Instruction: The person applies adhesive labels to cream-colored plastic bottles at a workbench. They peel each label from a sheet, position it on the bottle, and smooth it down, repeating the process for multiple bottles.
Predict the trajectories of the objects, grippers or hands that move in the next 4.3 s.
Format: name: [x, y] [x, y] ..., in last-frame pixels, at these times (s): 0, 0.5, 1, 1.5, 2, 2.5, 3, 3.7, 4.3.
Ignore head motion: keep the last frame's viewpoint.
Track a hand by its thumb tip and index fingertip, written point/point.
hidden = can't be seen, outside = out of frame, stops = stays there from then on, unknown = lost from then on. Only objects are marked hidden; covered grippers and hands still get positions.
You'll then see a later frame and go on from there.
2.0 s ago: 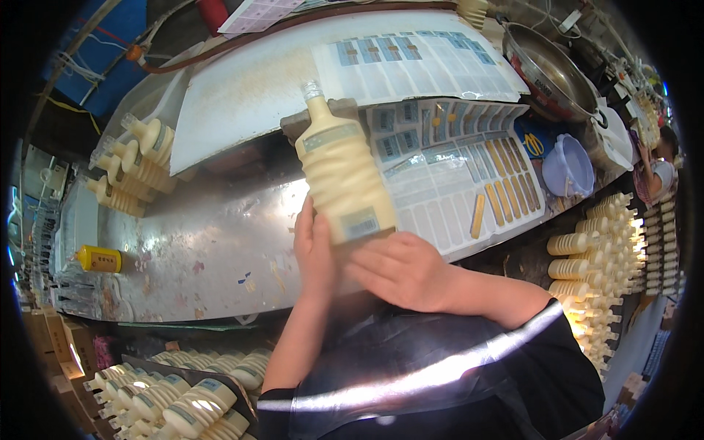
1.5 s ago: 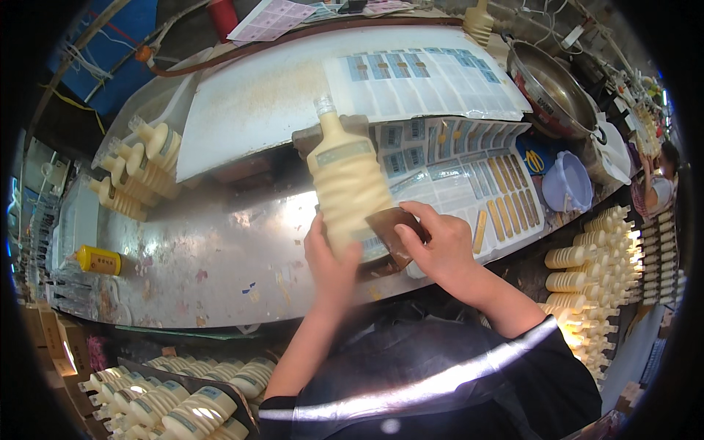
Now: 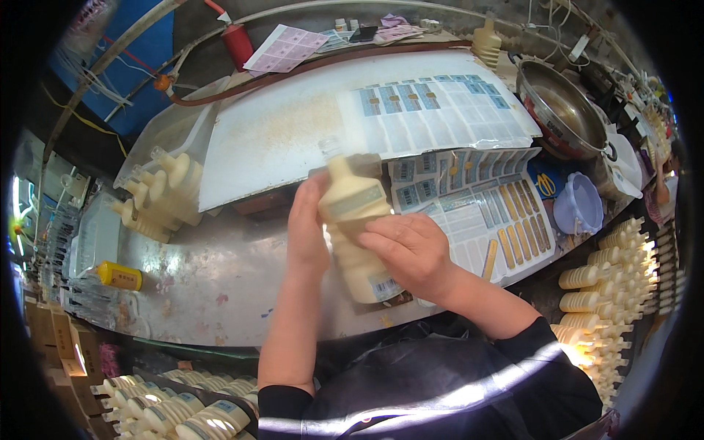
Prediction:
cream ribbed bottle: [360, 231] [376, 264] [389, 367] [224, 347] [227, 339] [358, 238] [365, 226] stops
brown scraper card: [355, 230] [401, 208] [424, 212] [455, 199] [424, 308] [411, 275] [512, 171] hidden hidden
left hand: [310, 183]/[325, 173] [356, 219]/[355, 204] [392, 373]/[392, 367] [276, 347]/[269, 337] [278, 317]/[238, 315] [347, 226]/[315, 200] [369, 260]/[322, 223] [360, 267]/[308, 235] [358, 271]/[311, 236]
right hand: [381, 243]/[368, 235] [410, 205]/[411, 184] [433, 200]/[431, 181] [461, 184]/[452, 176] [396, 269]/[394, 265] [367, 245]/[365, 197] [509, 124]/[506, 130] [558, 107]/[563, 121] [576, 89]/[572, 90]

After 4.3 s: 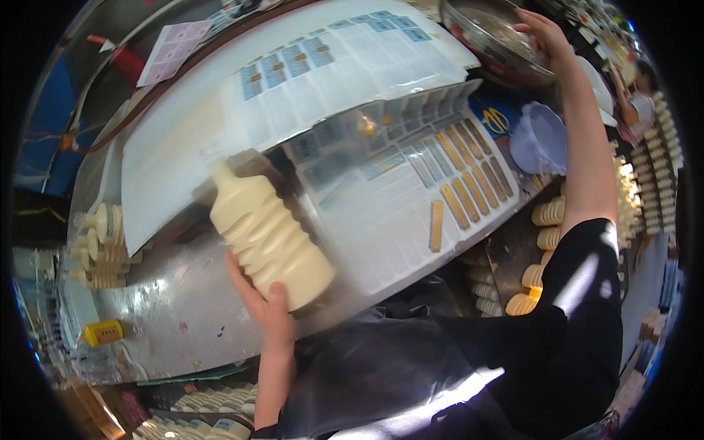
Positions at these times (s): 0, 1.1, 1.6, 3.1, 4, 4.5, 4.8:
cream ribbed bottle: [267, 238] [251, 253] [251, 253] [263, 237] stops
brown scraper card: hidden [470, 279] [386, 310] [315, 238] stops
gold strip label: [437, 225] [443, 237] [328, 265] [245, 206] stops
left hand: [279, 281]/[227, 251] [341, 293]/[334, 281] [341, 257]/[323, 247] [231, 221]/[224, 223] [229, 221]/[227, 229] [228, 220]/[224, 223] [227, 222]/[223, 223]
right hand: [521, 8]/[515, 11] [441, 248]/[443, 244] [349, 263]/[338, 248] [271, 189]/[275, 186] [265, 198]/[265, 181] stops

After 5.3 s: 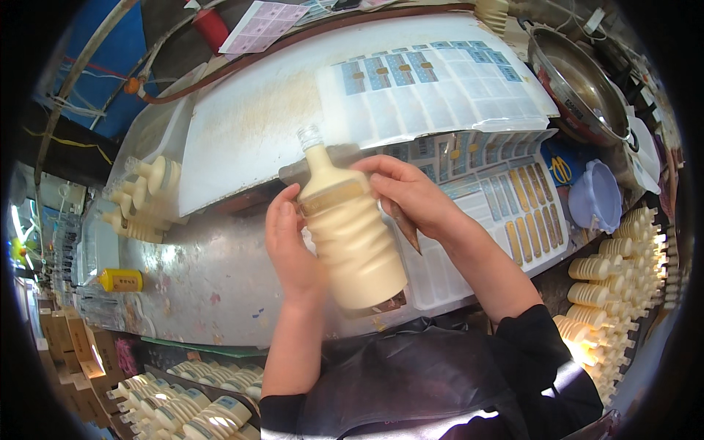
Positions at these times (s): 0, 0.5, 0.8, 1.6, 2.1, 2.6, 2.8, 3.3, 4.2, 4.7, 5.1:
brown scraper card: [405, 227] [392, 233] [392, 233] [394, 233] [392, 234] [393, 234] [393, 233] [372, 190] [394, 235] [394, 237] [408, 222]
gold strip label: [333, 197] [334, 190] [334, 190] [334, 192] [334, 191] [334, 192] [334, 192] [332, 193] [337, 195] [340, 193] [348, 193]
left hand: [292, 203]/[295, 188] [317, 197]/[303, 187] stops
right hand: [368, 174]/[352, 172] [352, 184]/[345, 173] [352, 184]/[345, 173] [351, 183]/[347, 172] [349, 185]/[348, 172] [349, 186]/[348, 173] [352, 180]/[347, 173] [377, 176]/[373, 157] [350, 186]/[364, 173] [352, 187]/[366, 172] [369, 167]/[367, 168]

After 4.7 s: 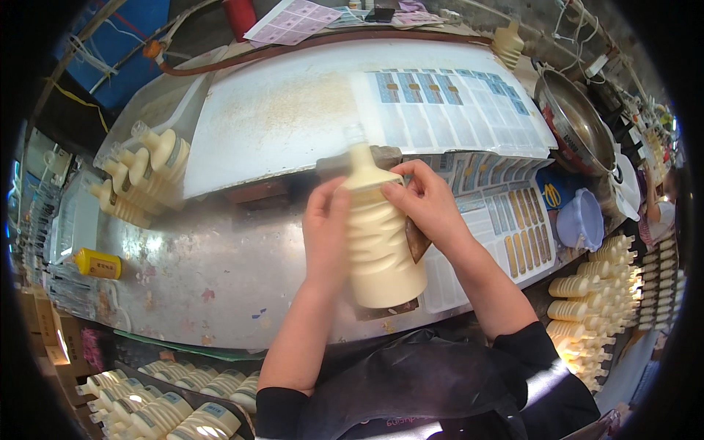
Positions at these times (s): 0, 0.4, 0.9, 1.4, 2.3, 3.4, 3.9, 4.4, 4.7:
brown scraper card: [417, 240] [433, 227] [438, 230] [422, 231] [422, 230] [415, 239] [421, 239] [424, 237] [425, 233]
gold strip label: [368, 194] [377, 194] [383, 194] [367, 198] [367, 198] [365, 197] [365, 197] [370, 197] [372, 197]
left hand: [338, 188]/[345, 181] [318, 200]/[342, 184] [328, 200]/[349, 184] [333, 194]/[342, 179] [335, 194]/[337, 181] [332, 186]/[334, 180] [325, 190]/[341, 183] [337, 190]/[346, 185] [328, 190]/[346, 185]
right hand: [384, 188]/[394, 177] [405, 171]/[395, 173] [415, 178]/[400, 176] [392, 175]/[386, 180] [387, 177]/[384, 184] [387, 182]/[372, 179] [388, 185]/[375, 178] [391, 184]/[378, 177] [407, 178]/[392, 177]

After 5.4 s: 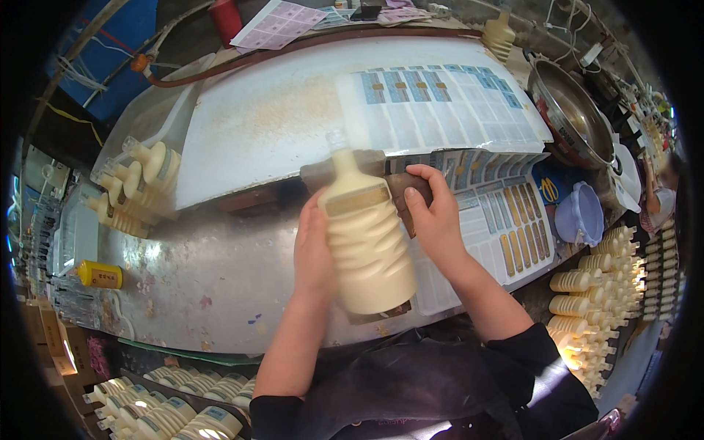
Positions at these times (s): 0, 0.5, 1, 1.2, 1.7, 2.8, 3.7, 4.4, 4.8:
brown scraper card: [408, 198] [358, 207] [337, 224] [333, 213] [369, 197] [338, 209] [379, 159] [386, 153] [389, 153]
left hand: [317, 205]/[331, 189] [321, 211]/[332, 186] [314, 212]/[337, 188] [307, 213]/[337, 190] [323, 198]/[336, 195] [315, 200]/[336, 194] [316, 200]/[323, 194] [374, 253]/[313, 203] [370, 256]/[313, 212]
right hand: [411, 189]/[414, 166] [376, 232]/[365, 221] [356, 256]/[341, 242] [354, 245]/[338, 230] [374, 191]/[377, 170] [351, 245]/[335, 229] [386, 163]/[385, 135] [393, 157]/[395, 128] [394, 157]/[397, 129]

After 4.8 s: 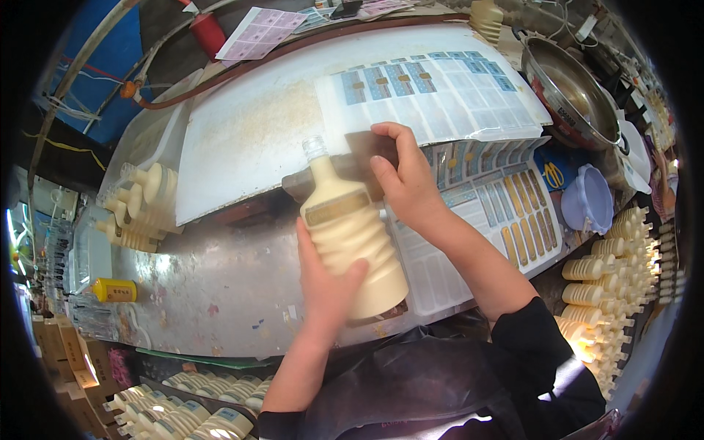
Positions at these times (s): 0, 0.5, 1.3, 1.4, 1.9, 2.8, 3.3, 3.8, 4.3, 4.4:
brown scraper card: [371, 154] [310, 163] [369, 153] [367, 152] [429, 130] [462, 210] [453, 260] [441, 307] [425, 315] [425, 314]
gold strip label: [337, 208] [339, 206] [343, 203] [340, 204] [330, 207] [337, 198] [335, 194] stops
blue label with gold emblem: [421, 77] [421, 77] [421, 77] [421, 77] [421, 77] [440, 145] [363, 291] [367, 282] stops
left hand: [360, 260]/[303, 219] [377, 255]/[315, 220] [367, 258]/[306, 207] [359, 260]/[299, 211] [357, 279]/[302, 238] [362, 290]/[313, 260] [343, 289]/[324, 263] [341, 286]/[320, 261] [352, 285]/[322, 260] [351, 285]/[321, 261]
right hand: [376, 157]/[377, 128] [314, 165]/[320, 144] [376, 159]/[376, 128] [372, 165]/[372, 130] [434, 115]/[424, 108] [447, 167]/[442, 162] [415, 298]/[399, 296] [416, 270]/[408, 252] [388, 280]/[384, 253] [388, 280]/[384, 253]

